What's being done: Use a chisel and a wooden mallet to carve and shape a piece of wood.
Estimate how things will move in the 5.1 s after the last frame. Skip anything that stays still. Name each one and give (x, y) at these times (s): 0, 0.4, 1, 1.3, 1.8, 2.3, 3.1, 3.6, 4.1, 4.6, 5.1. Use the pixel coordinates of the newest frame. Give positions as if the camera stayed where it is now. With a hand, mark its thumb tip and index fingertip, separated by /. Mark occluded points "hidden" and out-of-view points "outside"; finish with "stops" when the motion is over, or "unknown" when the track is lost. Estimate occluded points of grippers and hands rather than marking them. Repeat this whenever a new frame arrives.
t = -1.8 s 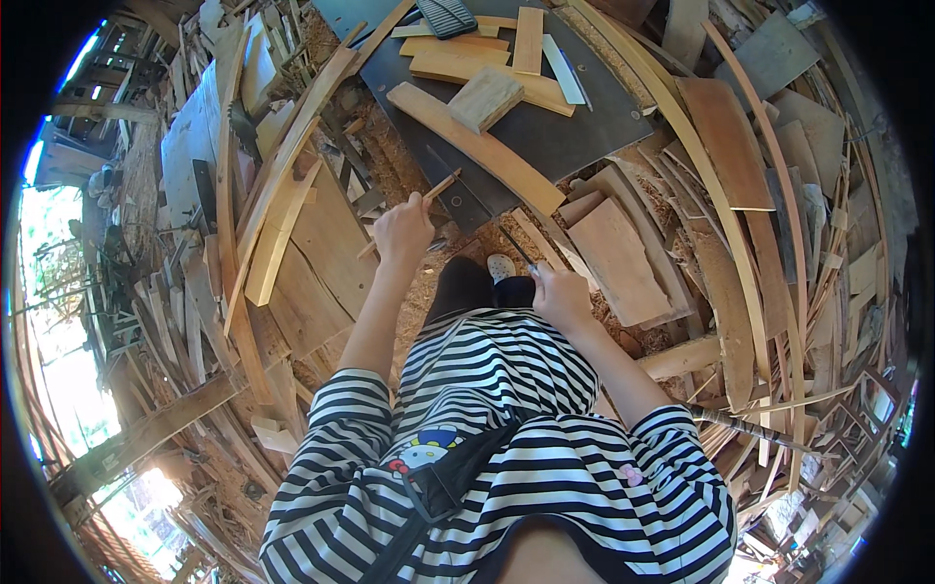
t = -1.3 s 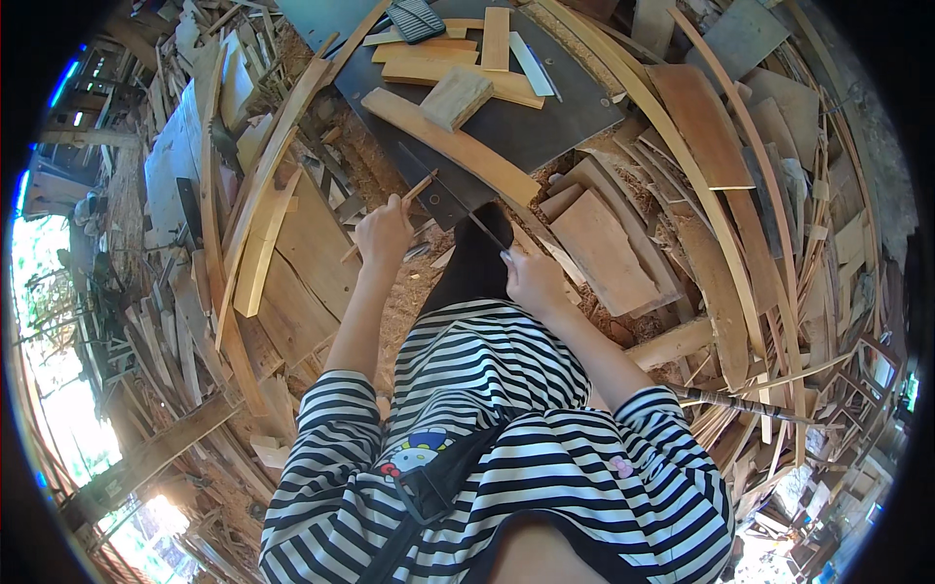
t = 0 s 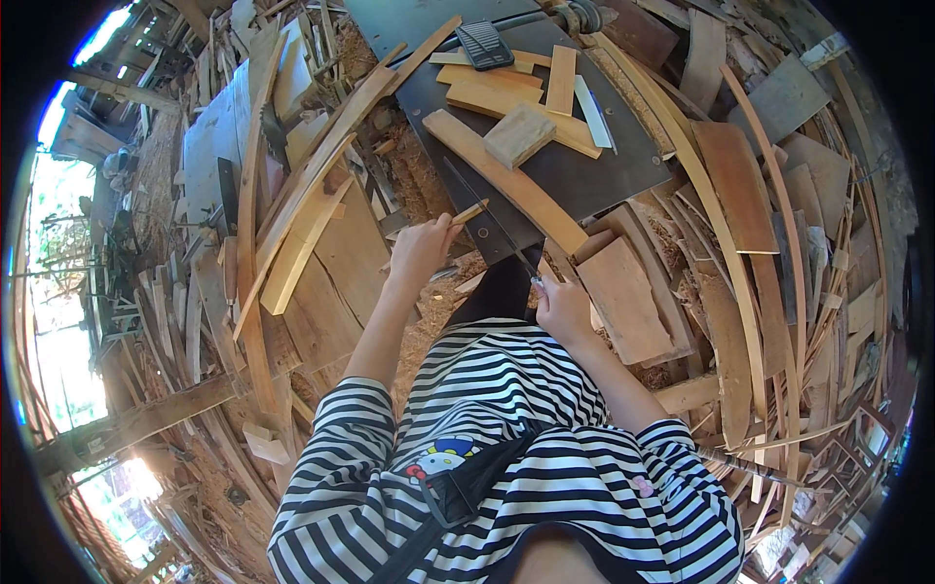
thin wooden stick: (435, 234) (435, 235) (435, 234) (435, 233) (440, 240) (438, 238) (435, 232) (430, 234) (438, 233) (348, 277) (349, 292)
thin metal saw blade with wrapped grip: (501, 231) (509, 238) (511, 238) (514, 239) (517, 240) (504, 226) (511, 230) (519, 248) (532, 263) (636, 122) (593, 126)
left hand: (457, 226)/(445, 227) (457, 226)/(441, 231) (456, 228)/(438, 235) (455, 226)/(438, 235) (459, 214)/(451, 232) (459, 212)/(451, 234) (451, 205)/(444, 227) (446, 206)/(440, 229) (459, 204)/(453, 225) (361, 248)/(358, 259) (350, 258)/(353, 272)
right hand: (536, 284)/(543, 289) (537, 287)/(542, 292) (538, 290)/(543, 294) (540, 290)/(545, 294) (540, 292)/(545, 295) (527, 273)/(531, 275) (531, 286)/(536, 290) (537, 295)/(541, 297) (557, 299)/(560, 301) (643, 185)/(642, 193) (615, 170)/(631, 164)

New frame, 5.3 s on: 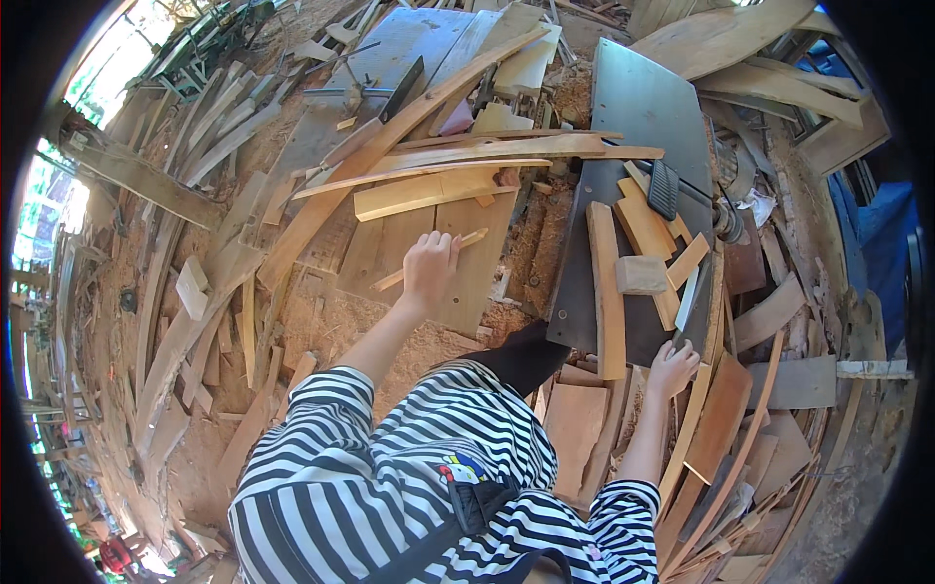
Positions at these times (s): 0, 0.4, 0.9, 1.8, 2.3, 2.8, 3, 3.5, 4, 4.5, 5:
thin wooden stick: (431, 260) (429, 251) (420, 250) (428, 254) (437, 254) (434, 253) (433, 253) (441, 250) (427, 237) stops
wooden-handled chisel: (342, 150) (342, 150) (335, 163) (518, 107) (533, 186) (543, 179) (556, 190) (549, 208) (515, 199) (522, 219) (536, 239)
short thick wooden block: (641, 274) (641, 274) (641, 274) (641, 274) (641, 274) (641, 274) (641, 274) (641, 274) (641, 274) (636, 273) (740, 121)
left hand: (458, 238)/(447, 249) (459, 241)/(449, 239) (470, 255)/(463, 250) (464, 259)/(457, 248) (463, 259)/(461, 250) (461, 258)/(460, 250) (460, 258)/(459, 250) (462, 253)/(464, 243) (531, 216)/(522, 213) (536, 240)/(537, 237) (550, 260)/(552, 245)
right hand: (672, 342)/(688, 341) (611, 260)/(622, 242) (374, 150)/(363, 132) (537, 29)/(539, 40) (504, 192)/(514, 195) (518, 191)/(522, 195) (538, 193)/(544, 195) (515, 208)/(523, 211) (496, 216)/(511, 187) (633, 295)/(635, 247) (727, 171)/(732, 99)

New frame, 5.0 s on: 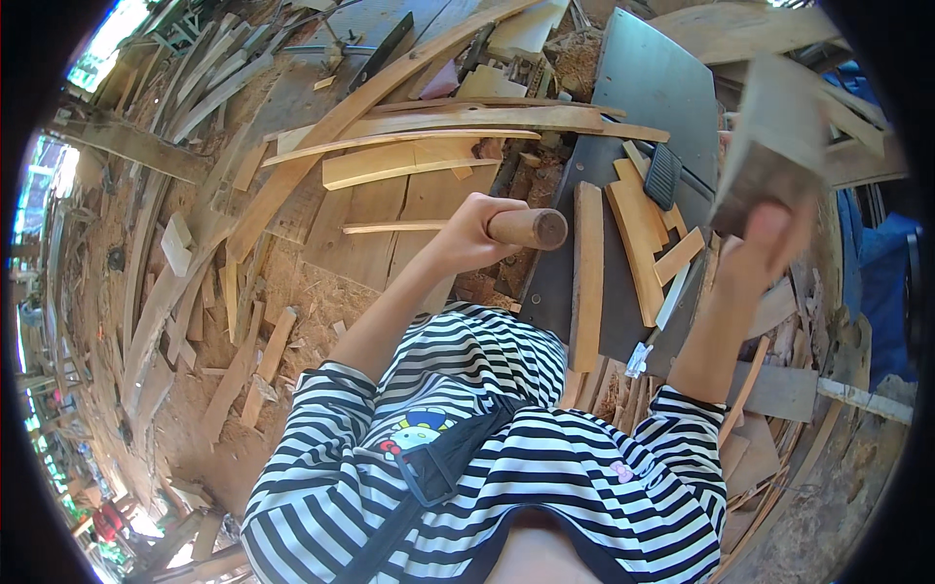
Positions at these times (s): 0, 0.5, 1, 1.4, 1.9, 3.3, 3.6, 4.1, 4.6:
wooden-handled chisel: (511, 226) (479, 200) (458, 179) (454, 176) (451, 167) (440, 161) (432, 161) (428, 155) (429, 145)
short thick wooden block: (774, 146) (484, 116) (465, 123) (462, 120) (461, 80) (435, 100) (434, 110) (439, 95) (403, 53)
left hand: (526, 250)/(530, 233) (497, 218)/(502, 204) (487, 196)/(489, 190) (479, 192)/(481, 179) (473, 187)/(481, 171) (461, 175)/(460, 172) (457, 162)/(459, 159) (453, 166)/(455, 163) (446, 166)/(444, 167)
right hand: (745, 204)/(768, 114) (516, 193)/(503, 22) (467, 141)/(436, 78) (466, 151)/(420, 81) (468, 130)/(409, 46) (433, 132)/(390, 74) (431, 141)/(388, 78) (444, 125)/(401, 70) (422, 88)/(368, 17)

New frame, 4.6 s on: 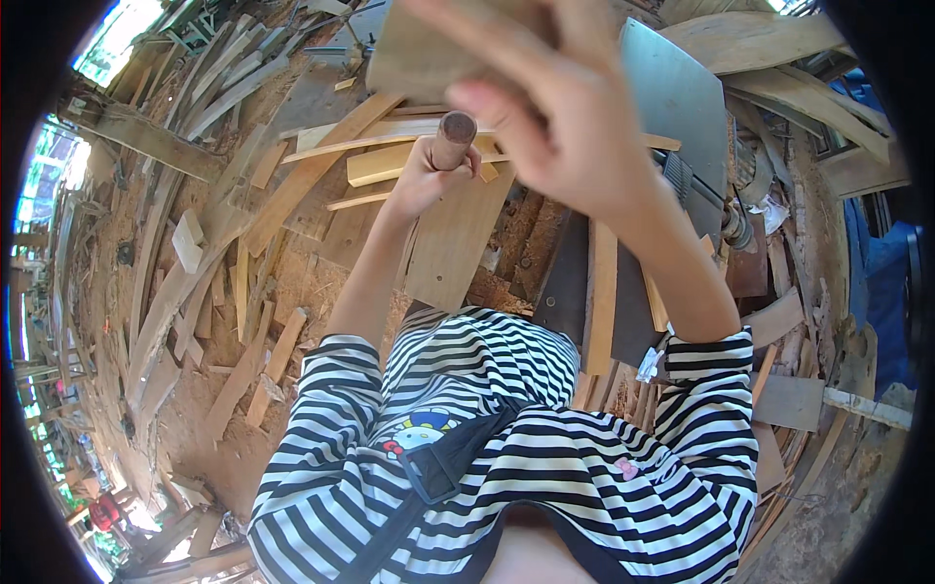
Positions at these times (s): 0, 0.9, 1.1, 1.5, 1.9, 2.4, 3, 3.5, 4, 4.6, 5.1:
thin wooden stick: (375, 197) (375, 197) (375, 197) (375, 197) (375, 197) (375, 197) (375, 197) (375, 197) (374, 224) (366, 228) (365, 225)
wooden-handled chisel: (450, 146) (443, 143) (441, 150) (431, 148) (425, 145) (422, 176) (492, 260) (498, 254) (507, 196) (477, 175) (453, 164)
short thick wooden block: (456, 47) (410, 36) (429, 98) (429, 90) (429, 95) (663, 254) (634, 303) stops
left hand: (466, 167)/(464, 168) (461, 170)/(463, 167) (466, 149)/(469, 146) (459, 148)/(462, 142) (455, 147)/(455, 147) (448, 191)/(450, 190) (495, 266)/(506, 249) (516, 266)/(526, 237) (415, 225)/(407, 217) (418, 229)/(407, 225) (426, 231)/(416, 225)
right hand: (458, 85)/(411, 15) (436, 70)/outside (432, 112)/(386, 69) (431, 119)/(399, 67) (425, 117)/(393, 68) (658, 254)/(677, 234) (588, 271)/(601, 224) (536, 250)/(520, 259) (594, 127)/(572, 171) (566, 99)/(544, 148) (481, 96)/(478, 127)

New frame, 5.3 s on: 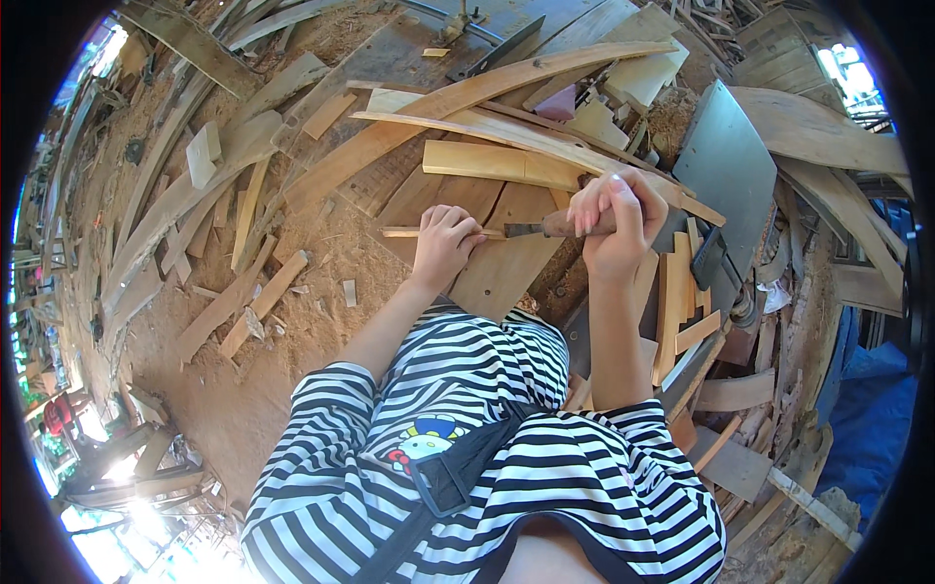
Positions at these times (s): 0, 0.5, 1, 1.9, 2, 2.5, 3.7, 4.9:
wooden-handled chisel: (562, 223) (565, 223) (572, 226) (574, 234) (565, 236) (568, 232) (537, 197) (547, 192)
left hand: (483, 238)/(476, 232) (483, 237)/(474, 232) (482, 234)/(473, 226) (496, 346)/(520, 328) (507, 383)/(536, 380) (504, 386)/(552, 385) (455, 431)/(493, 404) (520, 236)/(523, 196)
right hand: (619, 179)/(608, 207) (636, 179)/(618, 204) (651, 196)/(634, 215) (644, 226)/(631, 247) (626, 224)/(615, 245) (615, 201)/(598, 224) (529, 160)/(522, 189) (559, 171)/(544, 187)

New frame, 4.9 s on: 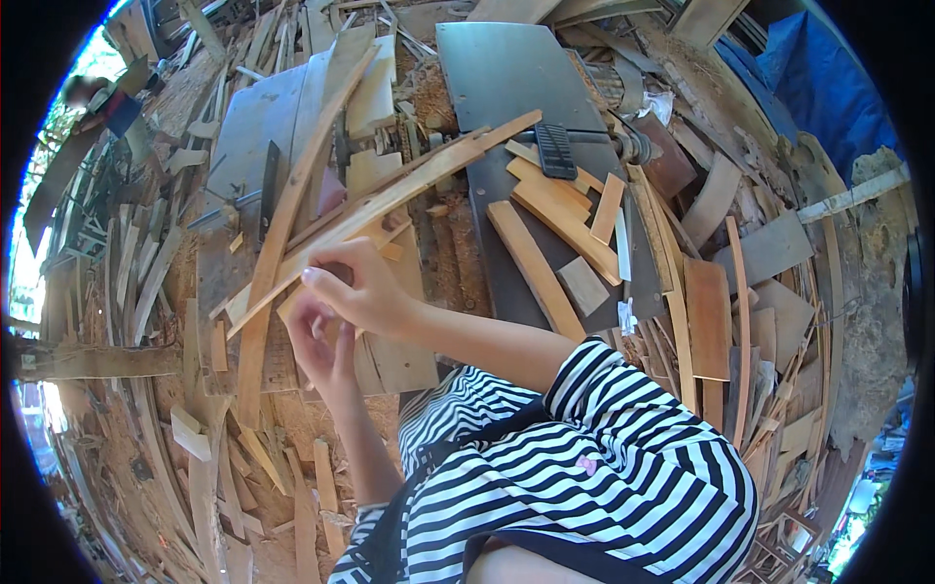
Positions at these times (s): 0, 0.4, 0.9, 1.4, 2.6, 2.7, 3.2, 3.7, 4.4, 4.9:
wooden-handled chisel: (330, 285) (340, 264) (322, 296) (318, 283) (324, 284) (313, 288) (325, 313) (350, 299) (362, 293) (333, 282)
long curved wooden bar: (536, 272) (536, 272) (536, 272) (522, 286) (491, 141) (474, 182) (474, 308) (471, 299) (402, 172) (427, 133)
left hand: (352, 325)/(332, 298) (358, 259)/(337, 233) (344, 270)/(339, 260) (343, 262)/(344, 257) (354, 280)/(354, 273) (348, 284)/(347, 280) (362, 316)/(362, 310) (381, 310)/(380, 306) (387, 300)/(385, 294) (363, 291)/(362, 290)
right hand: (308, 274)/(318, 289) (332, 262)/(336, 244) (542, 321)/(563, 287) (550, 321)/(550, 292) (529, 272)/(522, 164) (514, 281)/(507, 190) (513, 343)/(496, 290) (510, 334)/(495, 280) (525, 311)/(500, 230) (500, 300)/(480, 193)

